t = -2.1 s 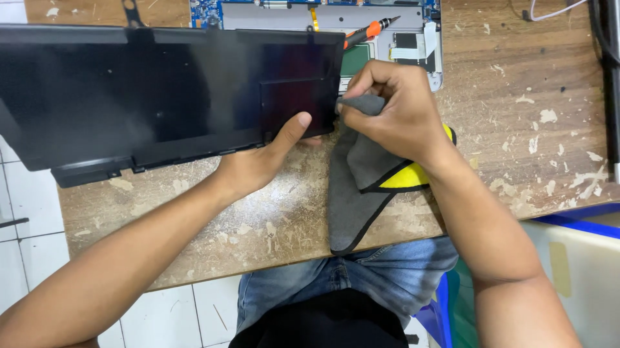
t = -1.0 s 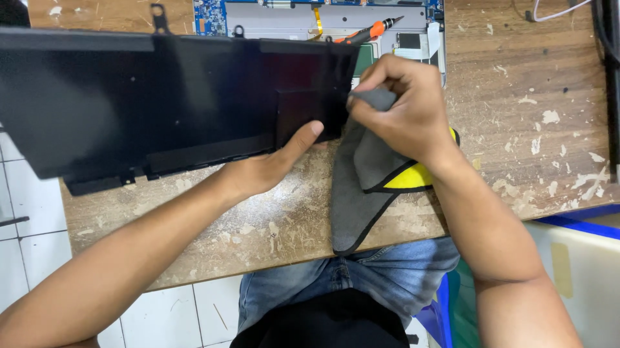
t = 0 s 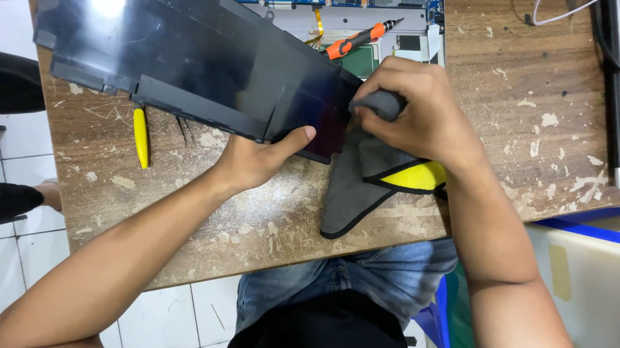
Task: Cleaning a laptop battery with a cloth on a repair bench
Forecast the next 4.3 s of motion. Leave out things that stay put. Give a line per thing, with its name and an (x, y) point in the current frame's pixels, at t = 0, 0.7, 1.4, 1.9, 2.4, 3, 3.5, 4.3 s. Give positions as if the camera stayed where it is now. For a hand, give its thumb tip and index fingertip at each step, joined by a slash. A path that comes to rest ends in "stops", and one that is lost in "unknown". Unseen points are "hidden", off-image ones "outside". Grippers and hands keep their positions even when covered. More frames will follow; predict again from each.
black laptop battery: (208, 68) (215, 72) (224, 72) (218, 71) (200, 66) (200, 67) (202, 66) (217, 68)
gray and yellow cloth: (378, 164) (371, 169) (366, 169) (374, 172) (380, 174) (383, 175) (381, 175) (357, 172)
left hand: (311, 127)/(309, 108) (316, 138)/(317, 111) (323, 141)/(315, 144) (322, 140)/(319, 124) (309, 128)/(304, 92) (310, 126)/(302, 96) (313, 127)/(305, 96) (325, 142)/(323, 152)
right hand: (361, 107)/(357, 105) (348, 121)/(346, 116) (333, 102)/(332, 102) (342, 115)/(339, 109) (352, 121)/(346, 108) (360, 131)/(357, 110) (347, 118)/(344, 110) (311, 99)/(313, 103)

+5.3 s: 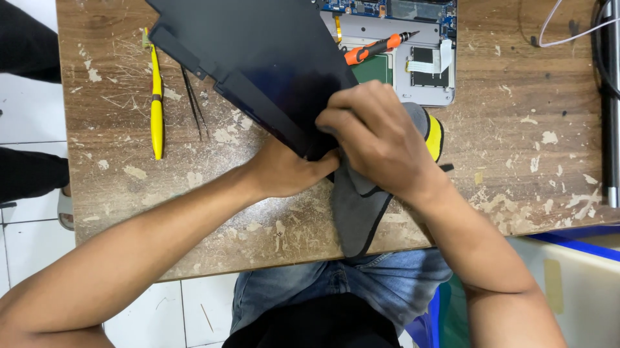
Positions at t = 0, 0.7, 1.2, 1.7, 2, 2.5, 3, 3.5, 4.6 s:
black laptop battery: (266, 60) (271, 59) (271, 57) (271, 58) (274, 58) (267, 59) (276, 63) (330, 95) (327, 146)
gray and yellow cloth: (370, 179) (382, 173) (383, 173) (386, 174) (387, 175) (395, 173) (403, 178) (404, 174) (416, 175)
left hand: (336, 147)/(342, 137) (338, 142)/(328, 148) (339, 143)/(329, 143) (336, 148)/(335, 140) (339, 149)/(326, 143) (342, 144)/(340, 101) (323, 123)/(319, 101) (319, 152)/(325, 124) (313, 147)/(331, 130)
right hand: (326, 117)/(318, 120) (319, 132)/(307, 141) (335, 104)/(326, 111) (317, 140)/(301, 147) (344, 98)/(335, 106) (364, 103)/(359, 95) (368, 117)/(360, 112) (374, 110)/(367, 106) (366, 128)/(359, 118)

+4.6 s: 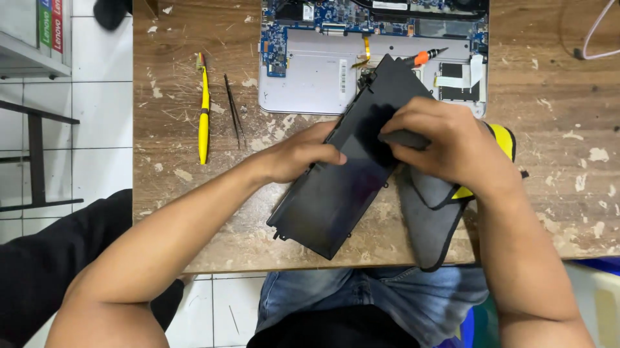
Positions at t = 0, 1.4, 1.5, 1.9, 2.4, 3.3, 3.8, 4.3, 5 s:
black laptop battery: (354, 158) (329, 199) (330, 194) (327, 196) (332, 188) (332, 197) (337, 202) (333, 203) (355, 129)
gray and yellow cloth: (441, 189) (472, 170) (477, 172) (473, 171) (471, 174) (459, 175) (465, 182) (467, 177) (467, 145)
left hand: (340, 158)/(359, 143) (325, 163)/(346, 158) (324, 162)/(347, 157) (334, 170)/(347, 158) (336, 163)/(346, 154) (347, 169)/(354, 161) (351, 171)/(359, 174) (354, 180)/(361, 180) (335, 126)/(355, 112)
right hand: (392, 142)/(386, 132) (398, 149)/(400, 131) (410, 140)/(411, 123) (399, 141)/(400, 127) (400, 134)/(404, 122) (371, 145)/(381, 128) (383, 154)/(391, 141) (412, 136)/(416, 123) (479, 67)/(489, 64)

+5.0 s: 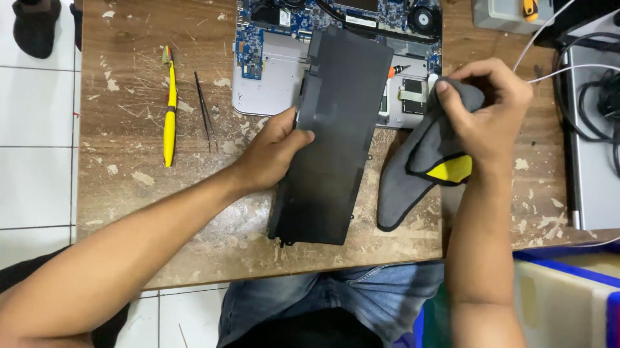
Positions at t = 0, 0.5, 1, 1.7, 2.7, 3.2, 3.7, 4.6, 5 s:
black laptop battery: (332, 135) (326, 165) (335, 162) (325, 196) (334, 179) (337, 170) (340, 157) (337, 151) (329, 146)
gray and yellow cloth: (431, 153) (398, 179) (436, 149) (401, 203) (431, 182) (431, 179) (427, 174) (409, 173) (401, 181)
left hand: (313, 131)/(332, 119) (311, 153)/(325, 156) (320, 152)/(326, 159) (336, 169)/(316, 184) (333, 153)/(306, 163) (328, 143)/(303, 158) (324, 131)/(307, 151) (320, 127)/(315, 143) (314, 120)/(308, 138)
right hand: (441, 84)/(449, 82) (368, 119)/(372, 116) (451, 69)/(460, 65) (411, 118)/(413, 112) (443, 134)/(441, 127) (428, 122)/(435, 114) (422, 119)/(438, 108) (400, 109)/(423, 99) (379, 123)/(400, 112)

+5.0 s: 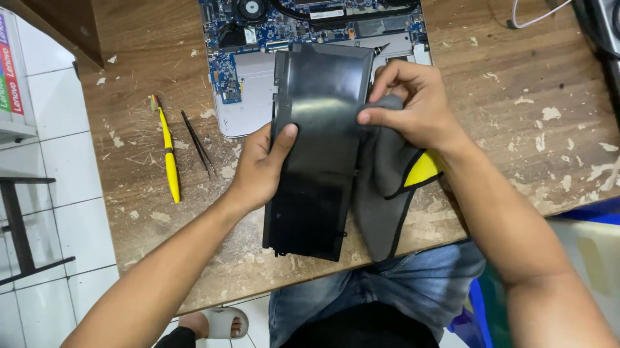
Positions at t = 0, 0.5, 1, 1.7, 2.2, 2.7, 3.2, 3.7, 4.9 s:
black laptop battery: (316, 150) (323, 157) (319, 149) (323, 157) (316, 147) (314, 148) (320, 158) (324, 165) (329, 195)
gray and yellow cloth: (395, 169) (406, 146) (394, 156) (405, 149) (398, 145) (401, 138) (404, 133) (411, 138) (425, 173)
left hand: (293, 129)/(295, 146) (304, 136)/(311, 144) (298, 131)/(293, 149) (306, 138)/(306, 151) (294, 128)/(295, 145) (307, 140)/(305, 130) (323, 156)/(319, 131) (324, 164)/(317, 151) (332, 197)/(321, 185)
right hand: (358, 115)/(378, 98) (383, 67)/(412, 60) (355, 102)/(380, 89) (375, 74)/(404, 67) (376, 86)/(384, 71) (387, 72)/(397, 59) (397, 63)/(402, 54) (402, 77)/(400, 69) (420, 137)/(413, 127)

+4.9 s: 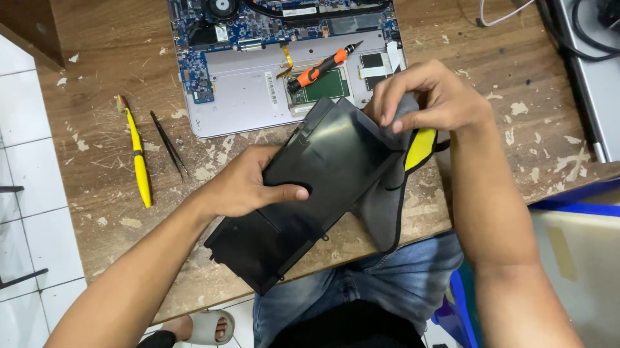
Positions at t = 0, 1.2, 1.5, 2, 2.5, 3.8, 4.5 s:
black laptop battery: (305, 193) (305, 208) (306, 210) (303, 221) (306, 222) (307, 208) (308, 199)
gray and yellow cloth: (399, 169) (397, 167) (396, 165) (397, 178) (400, 179) (407, 173) (394, 150)
left hand: (308, 195)/(298, 184) (313, 213)/(311, 198) (315, 216)/(305, 203) (319, 213)/(314, 201) (320, 216)/(310, 203) (318, 213)/(296, 198) (312, 209)/(302, 194)
right hand: (393, 134)/(386, 124) (351, 125)/(349, 116) (347, 122)/(344, 113) (327, 156)/(326, 156) (341, 152)/(344, 153) (354, 131)/(353, 121) (350, 91)/(348, 80)

